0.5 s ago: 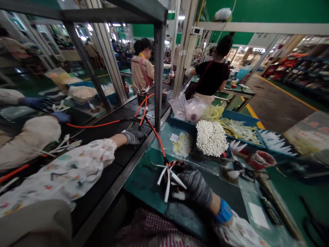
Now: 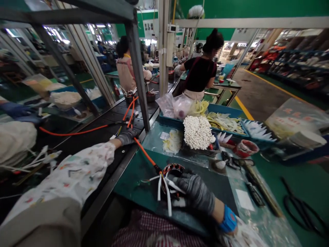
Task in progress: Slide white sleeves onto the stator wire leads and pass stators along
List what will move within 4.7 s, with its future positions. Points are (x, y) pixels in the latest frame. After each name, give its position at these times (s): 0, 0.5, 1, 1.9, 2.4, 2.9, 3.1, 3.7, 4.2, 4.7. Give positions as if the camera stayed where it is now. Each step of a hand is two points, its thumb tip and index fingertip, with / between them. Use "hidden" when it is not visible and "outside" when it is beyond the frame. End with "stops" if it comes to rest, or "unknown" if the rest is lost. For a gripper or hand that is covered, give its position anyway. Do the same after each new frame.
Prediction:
wound stator with orange cable: (173, 181) (177, 168) (184, 175) (171, 183) (173, 183) (171, 182) (172, 182) (183, 183) (172, 179) (173, 180)
right hand: (170, 203)/(163, 180) (187, 170)/(181, 165) (191, 245)/(185, 222) unknown

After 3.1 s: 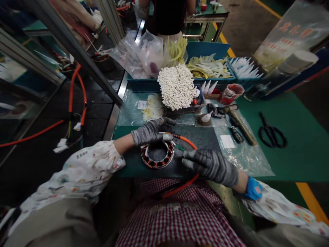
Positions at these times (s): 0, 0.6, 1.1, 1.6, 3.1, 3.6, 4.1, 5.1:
wound stator with orange cable: (157, 151) (167, 150) (153, 151) (156, 151) (158, 154) (166, 167) (165, 164) (171, 166)
left hand: (173, 135)/(175, 124) (182, 155)/(180, 148) (149, 114)/(152, 111) (145, 108)/(145, 106) (158, 175)/(162, 139) (160, 182)/(163, 155) (165, 175)/(163, 149) (175, 177)/(164, 155)
right hand: (187, 162)/(178, 162) (188, 144)/(188, 143) (159, 157)/(153, 153) (178, 149)/(174, 149) (156, 169)/(151, 163) (165, 182)/(155, 181) (176, 175)/(165, 175) (178, 170)/(179, 149)

